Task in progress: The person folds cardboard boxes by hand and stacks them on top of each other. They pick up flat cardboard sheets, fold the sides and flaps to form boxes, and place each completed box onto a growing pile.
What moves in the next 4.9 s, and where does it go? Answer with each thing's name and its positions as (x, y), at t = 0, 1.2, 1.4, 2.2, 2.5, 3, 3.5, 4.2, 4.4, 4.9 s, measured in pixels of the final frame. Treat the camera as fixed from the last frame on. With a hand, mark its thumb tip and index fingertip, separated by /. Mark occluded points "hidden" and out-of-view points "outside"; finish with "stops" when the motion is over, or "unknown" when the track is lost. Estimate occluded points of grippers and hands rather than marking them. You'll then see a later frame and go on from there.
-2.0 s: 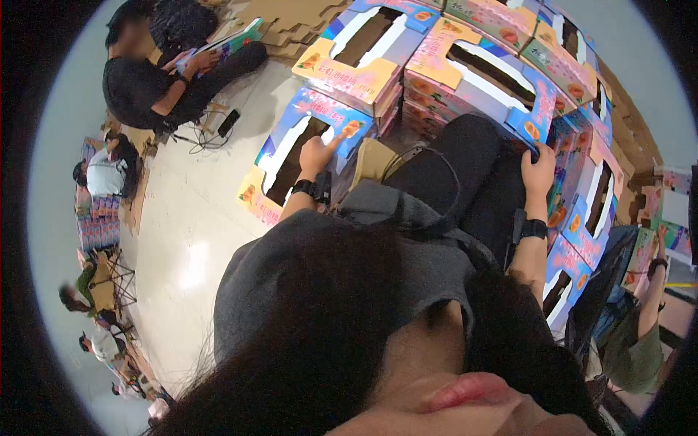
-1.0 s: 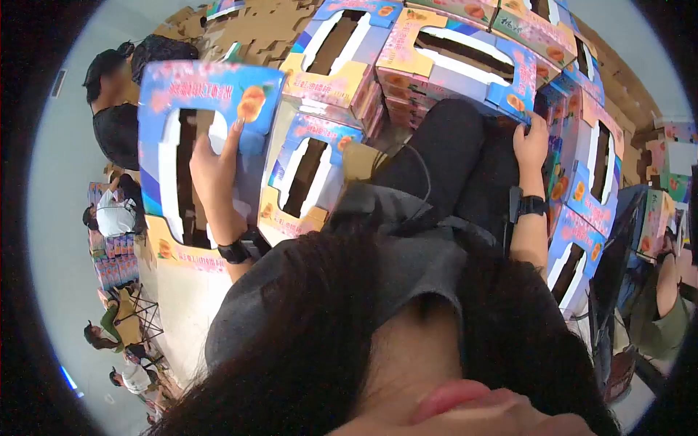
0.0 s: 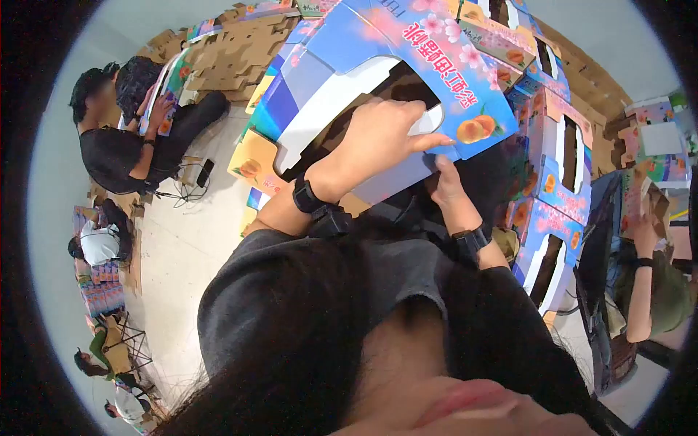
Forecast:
blue and yellow peach box: (365, 114) (477, 114) (464, 109) (402, 87) (390, 84) (405, 58) (481, 81) (521, 100) (514, 100) (500, 95)
left hand: (445, 143)/(411, 124) (349, 131)/(343, 86) (348, 136)/(341, 91) (321, 141)/(327, 131) (315, 141)/(323, 133) (304, 134)/(312, 116) (384, 140)/(392, 109) (445, 172)/(450, 131) (440, 170)/(444, 141) (436, 158)/(443, 144)
right hand: (439, 159)/(422, 131) (561, 167)/(553, 135) (554, 162)/(548, 131) (419, 187)/(456, 135) (399, 194)/(445, 137) (431, 189)/(474, 125) (533, 189)/(516, 164) (560, 214)/(554, 186) (560, 212)/(554, 182) (569, 178)/(555, 163)

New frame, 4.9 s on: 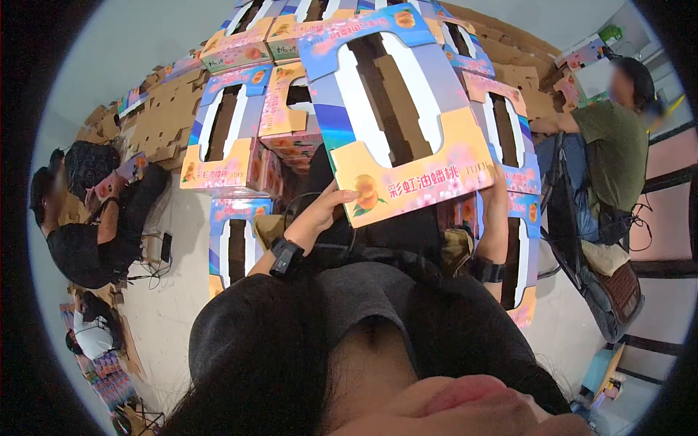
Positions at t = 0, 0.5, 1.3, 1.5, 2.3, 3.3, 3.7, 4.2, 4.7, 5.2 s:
blue and yellow peach box: (393, 114) (447, 104) (526, 127) (523, 126) (516, 124) (586, 151) stops
blue and yellow peach box: (225, 129) (225, 129) (225, 129) (225, 129) (225, 129) (225, 129) (225, 129) (223, 136) (221, 133) (209, 133)
left hand: (354, 192)/(362, 172) (418, 191)/(411, 155) (481, 222)/(479, 173) (482, 220)/(479, 171) (487, 208)/(475, 164) (400, 125)/(410, 119) (200, 159)/(197, 152) (224, 179)/(226, 185) (216, 177)/(229, 178) (204, 173)/(207, 172)
right hand: (499, 166)/(482, 153) (526, 173)/(515, 152) (572, 193)/(557, 181) (567, 182)/(552, 171) (558, 178)/(550, 170) (426, 141)/(450, 113) (307, 173)/(299, 146) (279, 181)/(274, 174) (280, 185)/(273, 180) (283, 185)/(275, 181)

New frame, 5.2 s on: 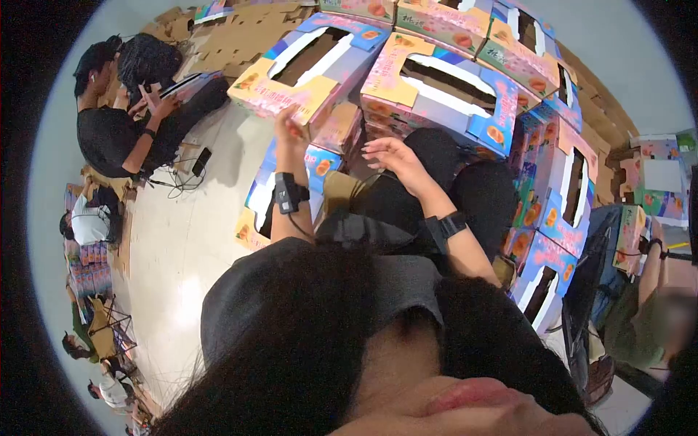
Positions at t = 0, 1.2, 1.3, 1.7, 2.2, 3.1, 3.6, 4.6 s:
blue and yellow peach box: (309, 68) (474, 72) (479, 78) (464, 133) (433, 137) (497, 147) (539, 182) (585, 187)
left hand: (291, 105)/(294, 105) (431, 172)/(424, 136) (358, 144)/(402, 127) (363, 159)/(379, 131) (371, 169)/(389, 171) (434, 165)/(447, 169) (500, 203)/(486, 174) (536, 243)/(544, 204)
right hand: (379, 154)/(371, 146) (492, 152)/(503, 126) (513, 158)/(509, 135) (527, 215)/(553, 166) (517, 213)/(527, 164) (549, 258)/(546, 225) (554, 264)/(553, 246) (599, 256)/(590, 240)

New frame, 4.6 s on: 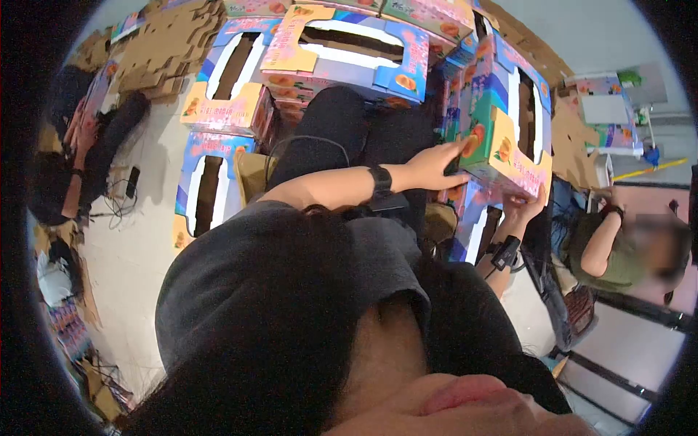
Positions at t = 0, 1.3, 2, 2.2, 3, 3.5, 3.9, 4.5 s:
blue and yellow peach box: (513, 118) (513, 116) (579, 154) stops
blue and pink peach box: (96, 96) (96, 96) (96, 96) (96, 96) (215, 65) (191, 36) (309, 37) (362, 76)
left hand: (467, 180)/(468, 139) (458, 193)/(472, 158) (452, 167)/(467, 127) (363, 81)/(351, 41) (260, 73)/(234, 43) (205, 106)/(179, 36) (282, 141)/(334, 112) (306, 168)/(309, 101)
right hand: (544, 185)/(530, 171) (543, 177)/(532, 170) (533, 155)/(562, 165) (485, 123)/(509, 112) (385, 117)/(387, 103) (379, 111)/(382, 100) (421, 128)/(414, 92) (391, 161)/(395, 136)

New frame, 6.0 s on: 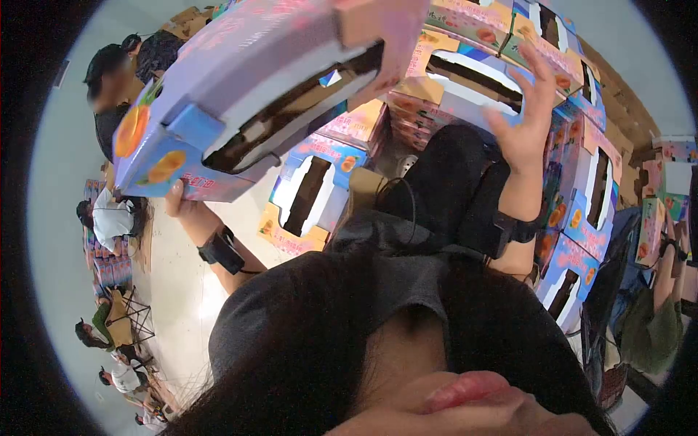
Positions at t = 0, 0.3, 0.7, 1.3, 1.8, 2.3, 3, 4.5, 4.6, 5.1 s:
blue and pink peach box: (278, 98) (277, 147) (267, 164) (298, 81) (323, 81) (341, 73) (345, 71) (348, 65) stops
left hand: (170, 185)/(158, 153) (168, 216)/(131, 155) (193, 246)/(148, 149) (247, 173)/(271, 170) (298, 132)/(282, 138) (311, 116)/(300, 130) (313, 108)/(309, 115) (423, 116)/(440, 81) stops
right hand: (482, 102)/(528, 44) (433, 160)/(455, 68) (412, 192)/(419, 117) (350, 98)/(353, 95) (356, 106)/(350, 108) (351, 119)/(380, 105) (355, 153)/(365, 148) (531, 140)/(546, 144) (530, 139)/(544, 142) (526, 142)/(541, 139)

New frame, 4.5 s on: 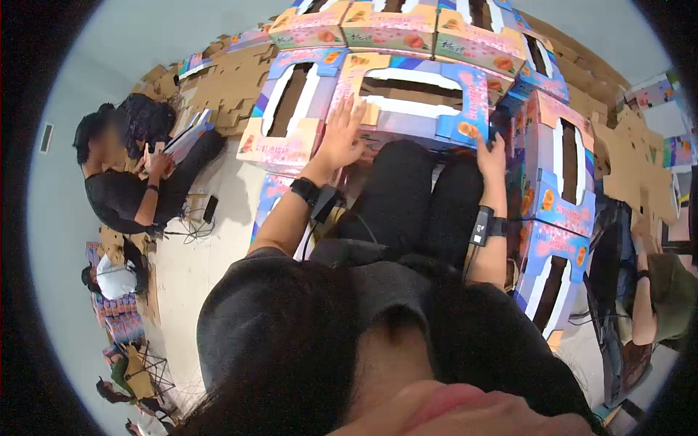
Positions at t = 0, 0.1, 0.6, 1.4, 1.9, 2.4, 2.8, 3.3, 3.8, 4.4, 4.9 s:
peach box with green and pink end: (480, 31) (480, 31) (480, 31) (480, 31) (480, 31) (480, 31) (480, 31) (480, 31) (480, 31) (475, 20) (488, 13)
left hand: (359, 141)/(364, 103) (365, 142)/(372, 104) (365, 137)/(375, 103) (364, 137)/(375, 102) (362, 128)/(375, 102) (441, 155)/(454, 145) (451, 165)/(455, 163) (426, 144)/(429, 141) (409, 149)/(414, 149) (404, 147)/(410, 144) (416, 148)/(423, 146)
right hand: (478, 134)/(498, 133) (475, 134)/(495, 131) (473, 137)/(492, 129) (476, 138)/(488, 133) (472, 149)/(478, 131) (464, 173)/(480, 155) (456, 179)/(470, 155) (451, 166)/(455, 156) (418, 67)/(419, 59) (469, 49)/(474, 24) (485, 53)/(483, 26)

